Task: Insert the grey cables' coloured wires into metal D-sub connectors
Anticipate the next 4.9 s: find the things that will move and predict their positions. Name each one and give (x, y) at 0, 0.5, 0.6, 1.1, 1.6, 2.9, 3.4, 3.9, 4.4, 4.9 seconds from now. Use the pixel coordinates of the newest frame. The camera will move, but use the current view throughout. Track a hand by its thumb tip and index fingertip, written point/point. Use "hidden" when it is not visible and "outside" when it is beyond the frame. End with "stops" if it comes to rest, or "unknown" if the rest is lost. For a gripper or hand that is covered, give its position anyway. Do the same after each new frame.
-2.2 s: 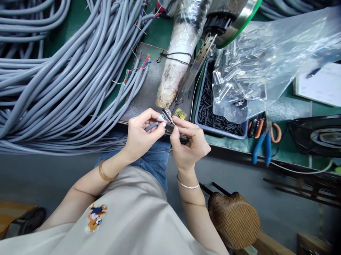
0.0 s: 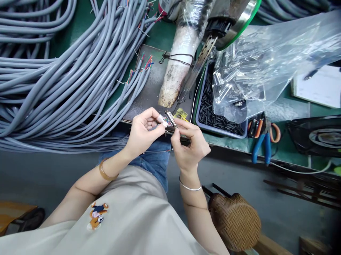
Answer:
grey cable with metal D-sub connector: (165, 121) (170, 114) (170, 113) (169, 123) (164, 136) (171, 135) stops
thin solder wire: (193, 99) (193, 94) (193, 93) (186, 105) (197, 122) (198, 119) (197, 120) (197, 119) (203, 123) (196, 124)
left hand: (169, 125)/(161, 123) (173, 119)/(163, 117) (173, 118)/(164, 117) (175, 129)/(163, 126) (166, 138)/(165, 135) (168, 142)/(163, 136) (169, 143)/(165, 137) (168, 142)/(164, 136) (170, 144)/(173, 141) (174, 142)/(166, 140)
right hand: (175, 130)/(174, 133) (177, 123)/(178, 127) (177, 123)/(177, 127) (190, 131)/(188, 131) (165, 144)/(166, 144) (188, 140)/(186, 141) (182, 140)/(179, 142) (181, 140)/(178, 142) (192, 145)/(194, 137) (172, 143)/(171, 145)

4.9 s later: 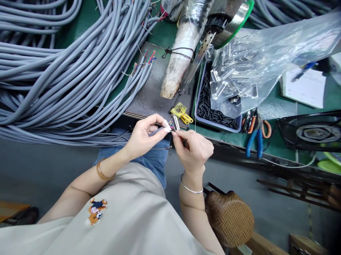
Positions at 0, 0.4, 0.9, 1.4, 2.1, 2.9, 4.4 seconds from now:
grey cable with metal D-sub connector: (171, 126) (165, 121) (166, 110) (171, 103) (172, 103) (171, 102) (169, 135)
thin solder wire: (196, 115) (202, 114) (194, 99) hidden hidden hidden hidden
left hand: (176, 130)/(167, 129) (170, 126)/(162, 125) (174, 115)/(160, 115) (177, 107)/(163, 108) (173, 109)/(163, 109) (171, 110)/(162, 109) (174, 137)/(167, 136)
right hand: (173, 134)/(172, 136) (213, 132)/(218, 129) (177, 120)/(178, 124) (178, 114)/(180, 117) (176, 111)/(176, 112) (174, 111)/(175, 113) (173, 127)/(179, 133)

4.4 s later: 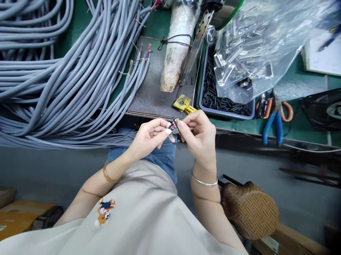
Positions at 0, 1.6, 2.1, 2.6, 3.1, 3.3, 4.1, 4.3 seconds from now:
grey cable with metal D-sub connector: (172, 130) (168, 129) (167, 129) (169, 136) (139, 145) (139, 145) hidden hidden
grey cable with coloured wires: (144, 62) (144, 62) (144, 62) (144, 62) (144, 62) (137, 62) (172, 119) (172, 120)
thin solder wire: hidden (193, 93) (191, 91) (204, 100) (224, 112) (220, 110) hidden hidden
left hand: (179, 131)/(171, 131) (166, 132)/(161, 139) (167, 133)/(160, 140) (169, 139)/(161, 146) (143, 104)/(141, 100) (132, 85)/(134, 82) (176, 124)/(172, 128) (177, 127)/(173, 127)

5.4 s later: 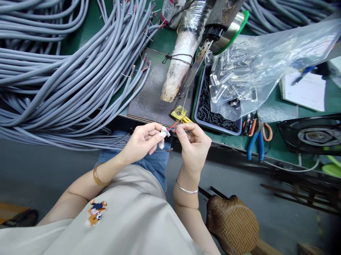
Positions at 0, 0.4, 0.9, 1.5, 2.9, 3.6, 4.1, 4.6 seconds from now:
grey cable with coloured wires: (168, 130) (167, 129) (168, 133) (168, 132) (167, 132) (166, 132) (180, 152) (175, 146)
thin solder wire: (184, 105) (183, 106) (183, 106) (186, 110) (186, 111) (188, 113) (243, 122) hidden
left hand: (172, 132)/(165, 134) (169, 132)/(164, 133) (173, 136)/(166, 138) (174, 135)/(175, 132) (175, 135)/(166, 136) (173, 135)/(162, 133) (178, 151)/(183, 156) (182, 150)/(173, 150)
right hand: (176, 127)/(175, 129) (173, 126)/(174, 127) (175, 128)/(176, 129) (178, 130)/(177, 133) (172, 134)/(170, 127) (178, 134)/(179, 133) (259, 132)/(270, 118) (250, 84)/(244, 81)

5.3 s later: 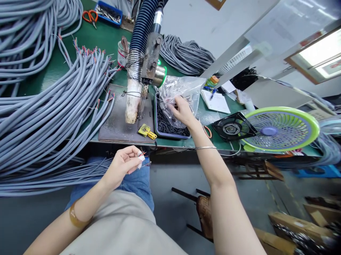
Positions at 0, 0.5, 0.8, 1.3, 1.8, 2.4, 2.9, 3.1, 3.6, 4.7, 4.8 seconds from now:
grey cable with coloured wires: (141, 156) (146, 158) (141, 148) (129, 142) (130, 146) (134, 144) (135, 144) (134, 141) (132, 136) stops
metal D-sub connector: hidden hidden hidden hidden hidden (165, 149) (150, 141) (146, 138) (142, 136) (142, 132) (142, 132)
thin solder wire: hidden hidden hidden hidden hidden (165, 134) (156, 124) (150, 122) (150, 121) stops
left hand: (148, 157)/(140, 160) (151, 160)/(146, 162) (145, 151)/(140, 151) (135, 144)/(127, 145) (136, 148)/(127, 148) (139, 144)/(135, 145) (141, 145)/(136, 147) (139, 142)/(135, 144) (138, 136)/(134, 140) (139, 134)/(135, 138) (139, 134)/(135, 138)
right hand: (168, 105)/(166, 104) (202, 106)/(199, 107) (187, 125)/(187, 125) (177, 123)/(178, 126) (172, 126)/(170, 128) (168, 147)/(176, 151) (153, 143)/(154, 146) (151, 145)/(150, 143) (145, 142)/(146, 143) (145, 137)/(145, 139) (144, 137)/(145, 139)

